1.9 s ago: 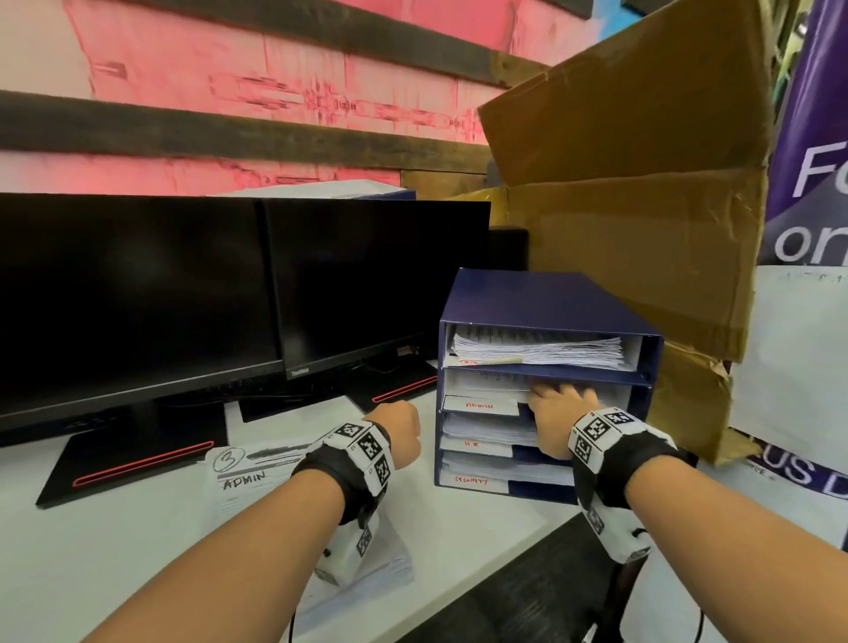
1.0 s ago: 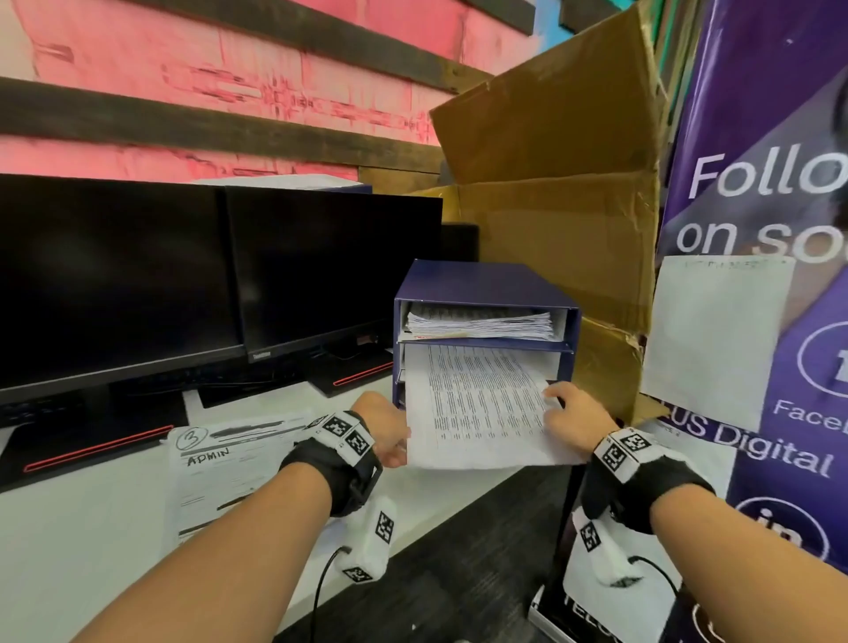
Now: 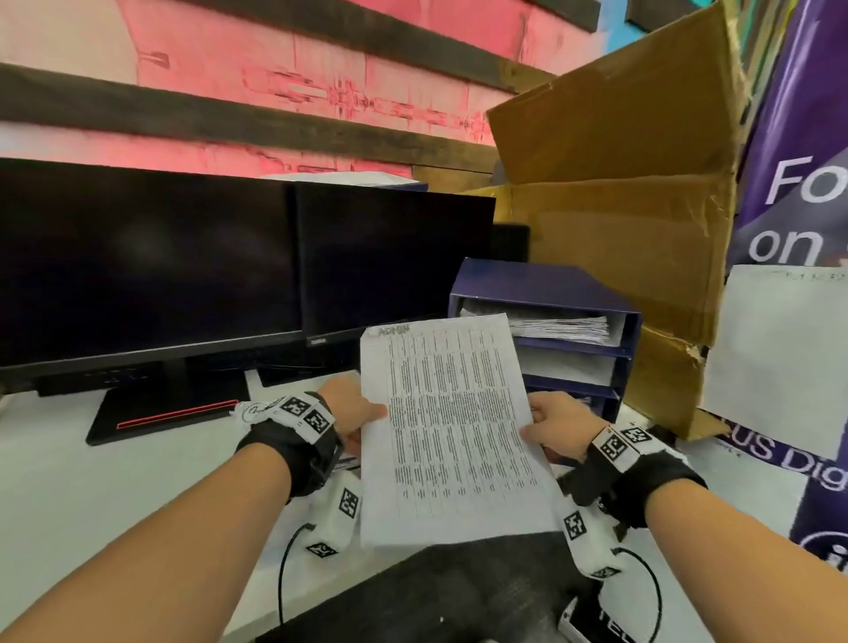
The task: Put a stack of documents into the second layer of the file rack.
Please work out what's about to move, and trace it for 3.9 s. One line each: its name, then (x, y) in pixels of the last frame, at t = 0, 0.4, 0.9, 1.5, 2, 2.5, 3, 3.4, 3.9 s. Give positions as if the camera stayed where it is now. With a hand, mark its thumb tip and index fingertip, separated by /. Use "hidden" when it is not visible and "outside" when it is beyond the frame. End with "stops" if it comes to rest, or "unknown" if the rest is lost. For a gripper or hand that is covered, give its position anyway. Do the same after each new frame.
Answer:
printed table documents marked ADMIN: (453, 430) (314, 458) (319, 468) (325, 474) (316, 443) (317, 372) (307, 381) (325, 394) (465, 437)
paper stack marked ③ ADMIN: (265, 422) hidden hidden hidden (308, 441) (308, 366) (300, 376) hidden hidden
left hand: (384, 410)/(381, 404) (246, 455)/(230, 463) (256, 448)/(240, 461) (273, 437)/(256, 440) (269, 401)/(257, 377) (277, 330)/(253, 330) (261, 363)/(241, 357) (271, 376)/(260, 363) (419, 407)/(412, 399)
right hand: (520, 432)/(500, 415) (377, 427)/(372, 415) (360, 459)/(377, 450) (366, 462)/(377, 446) (358, 425)/(365, 402) (352, 357)/(363, 322) (354, 387)/(362, 353) (377, 396)/(379, 369) (519, 445)/(516, 413)

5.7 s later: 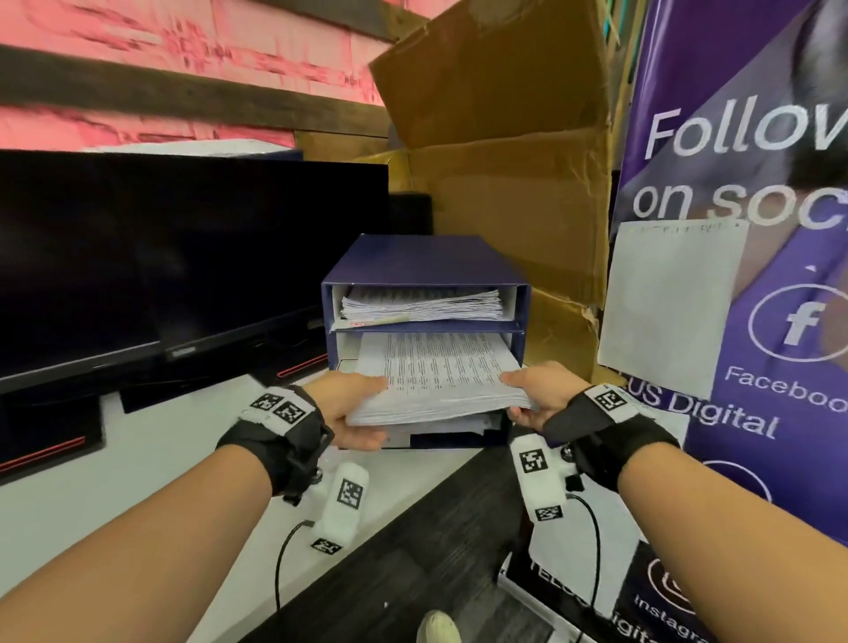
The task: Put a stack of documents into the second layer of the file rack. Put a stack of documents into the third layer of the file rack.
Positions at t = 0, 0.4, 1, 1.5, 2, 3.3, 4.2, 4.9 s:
printed table documents marked ADMIN: (435, 378) (425, 363) (423, 351) stops
stack of forms marked H.R.: (440, 390) (440, 390) (440, 390) (440, 390) (440, 390) (428, 391) (407, 497) (377, 529)
left hand: (392, 379)/(378, 394) (363, 380)/(364, 376) (371, 366)/(356, 381) (357, 364)/(356, 376) (371, 396)/(372, 390) (353, 402)/(361, 395) (284, 552)/(292, 538) (279, 578)/(277, 513)
right hand: (497, 381)/(501, 388) (497, 356)/(502, 369) (490, 356)/(496, 351) (488, 353)/(485, 347) (494, 399)/(490, 380) (495, 404)/(492, 403) (464, 468)/(480, 457) (460, 472)/(454, 441)

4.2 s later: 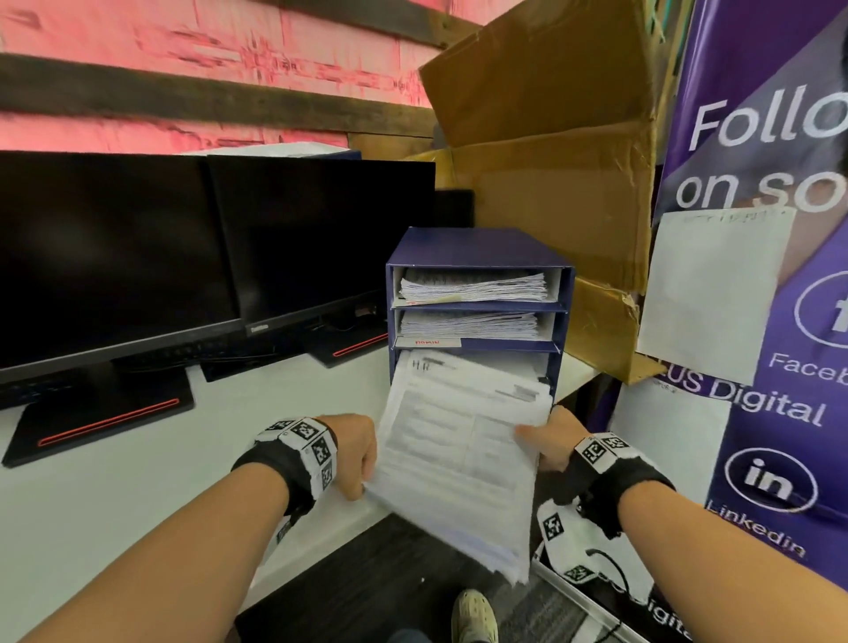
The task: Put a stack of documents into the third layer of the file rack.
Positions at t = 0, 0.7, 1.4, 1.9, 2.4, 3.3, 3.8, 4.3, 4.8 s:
stack of forms marked H.R.: (457, 457) (433, 480) (345, 449) (252, 466) (194, 466) (209, 490) (165, 480) (200, 485) (216, 518)
mostly blank sheet marked H.R.: hidden hidden (508, 362) (450, 368) (381, 349) (340, 455) (282, 270) (276, 290) (227, 372)
left hand: (356, 491)/(362, 481) (355, 508)/(347, 461) (286, 391)/(289, 384) (185, 410)/(188, 404) (113, 413)/(120, 404) (140, 426)/(150, 414) (83, 422)/(91, 411) (114, 445)/(117, 439) (134, 411)/(157, 462)
right hand: (509, 435)/(523, 427) (507, 434)/(502, 406) (419, 380)/(407, 352) (329, 391)/(320, 370) (271, 387)/(265, 360) (347, 483)/(330, 428) (263, 292)/(304, 270) (282, 317)/(304, 303) (212, 400)/(240, 377)

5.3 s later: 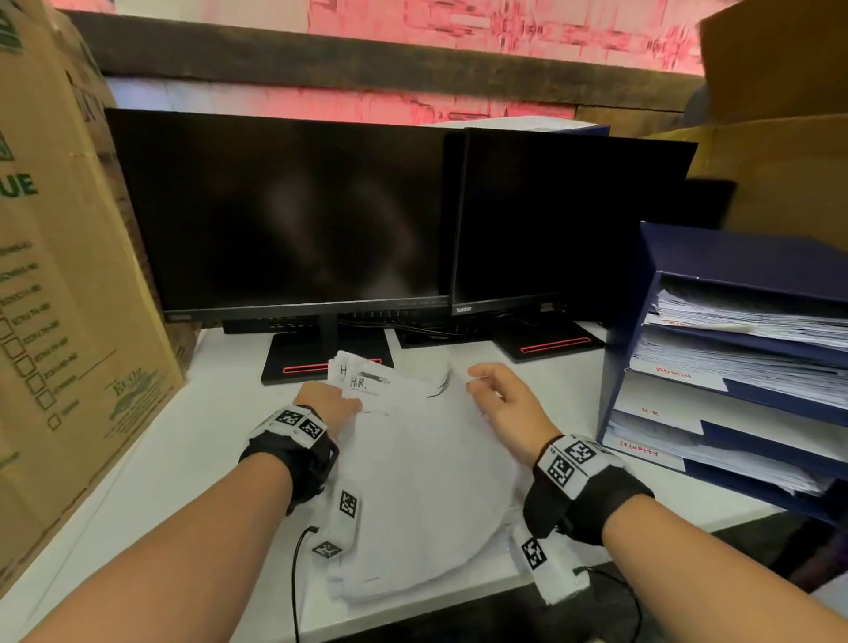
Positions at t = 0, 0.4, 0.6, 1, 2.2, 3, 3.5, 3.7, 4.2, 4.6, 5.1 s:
stack of forms marked H.R.: (417, 484) (423, 441) (437, 423) (456, 351) (466, 361) (478, 383) (469, 363) (468, 362) (475, 370) (467, 385) (464, 384)
mostly blank sheet marked H.R.: (424, 480) (425, 451) (439, 439) (456, 365) (465, 365) (477, 388) hidden hidden hidden hidden hidden
left hand: (355, 400)/(346, 412) (356, 364)/(362, 366) (360, 344)/(369, 328) (409, 310)/(349, 250) (426, 276)/(432, 247) (418, 302)/(409, 279) (439, 300)/(390, 262) (435, 301)/(401, 270) (432, 298)/(377, 243) (424, 306)/(421, 303) (419, 274)/(410, 276)
right hand: (472, 381)/(466, 369) (467, 398)/(498, 370) (480, 386)/(502, 358) (506, 320)/(520, 291) (545, 282)/(539, 243) (548, 298)/(552, 275) (526, 318)/(564, 250) (528, 317)/(561, 254) (538, 314)/(577, 244) (540, 313)/(518, 276) (511, 318)/(511, 292)

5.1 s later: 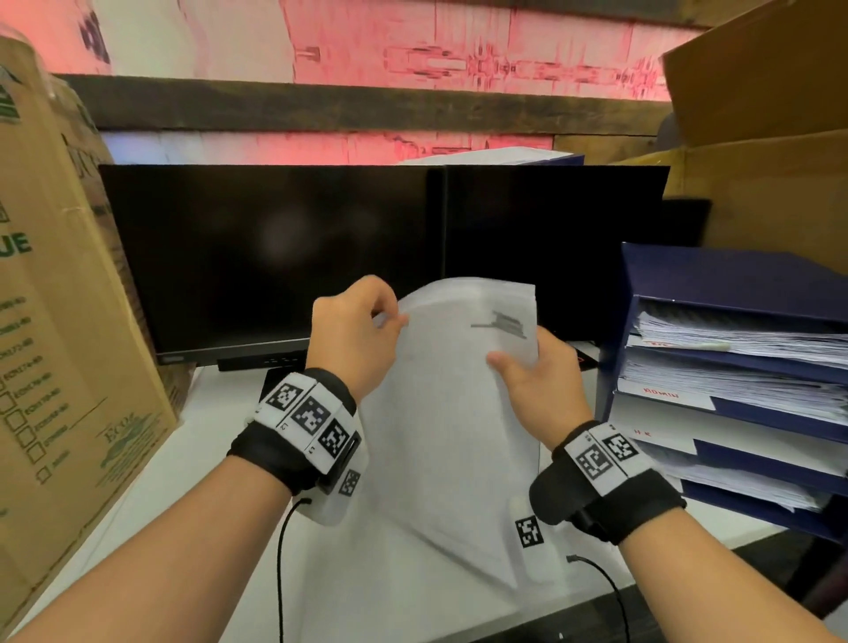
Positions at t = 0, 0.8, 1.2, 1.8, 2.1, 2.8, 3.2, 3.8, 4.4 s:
stack of forms marked H.R.: (450, 418) (491, 404) (484, 373) (485, 394) (482, 383) (492, 410) (623, 469) (738, 567) (733, 555)
left hand: (401, 311)/(392, 314) (434, 360)/(405, 319) (425, 312)/(426, 295) (433, 329)/(414, 318) (437, 365)/(422, 345) (449, 433)/(438, 408) (575, 477)/(563, 451) (688, 564)/(663, 536) (658, 513)/(638, 520)
right hand: (495, 349)/(493, 323) (538, 355)/(543, 335) (536, 327)/(540, 301) (540, 361)/(546, 317) (535, 393)/(534, 357) (557, 440)/(552, 405) (712, 503)/(692, 461) outside/(830, 593) outside

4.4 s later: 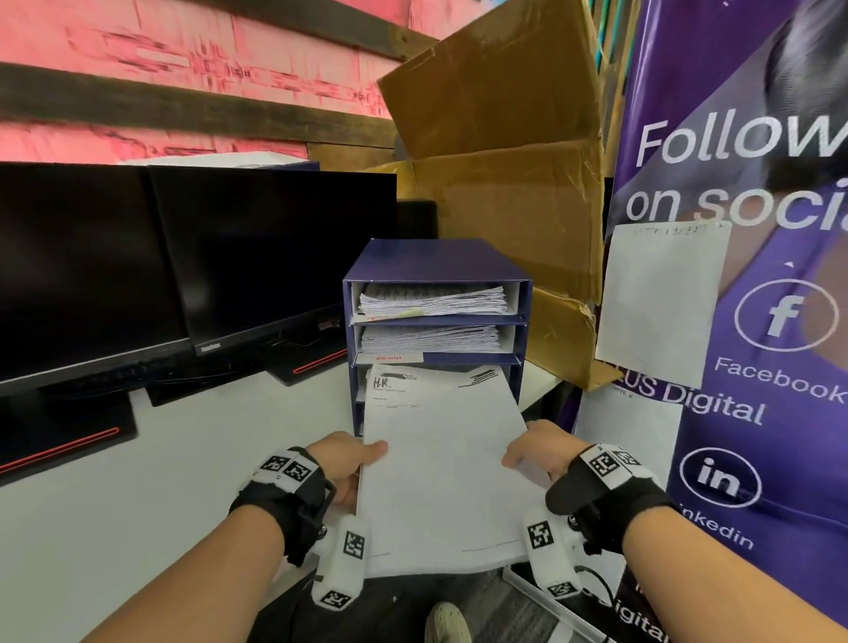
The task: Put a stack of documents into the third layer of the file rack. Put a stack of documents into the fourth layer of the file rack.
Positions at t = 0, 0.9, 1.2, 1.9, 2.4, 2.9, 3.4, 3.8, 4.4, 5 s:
stack of forms marked H.R.: (444, 467) (443, 424) (438, 408) (438, 388) (435, 382) stops
stack of printed security documents: (385, 409) (385, 409) (385, 409) (385, 409) (385, 409) (385, 409) (385, 409) (385, 409) (398, 380) (414, 422)
left hand: (387, 455)/(381, 466) (387, 389)/(374, 412) (391, 433)/(386, 436) (387, 418)/(383, 413) (373, 401)/(373, 406) (367, 405)/(373, 412) (358, 434)/(360, 439) (356, 446)/(357, 436) (352, 439)/(354, 442) (368, 432)/(355, 453)
right hand: (504, 461)/(509, 452) (499, 427)/(504, 434) (492, 410)/(496, 417) (497, 396)/(511, 383) (493, 385)/(497, 382) (503, 397)/(500, 384) (469, 422)/(462, 403) (462, 428)/(450, 403) (469, 418)/(466, 421) (469, 462)/(476, 467)

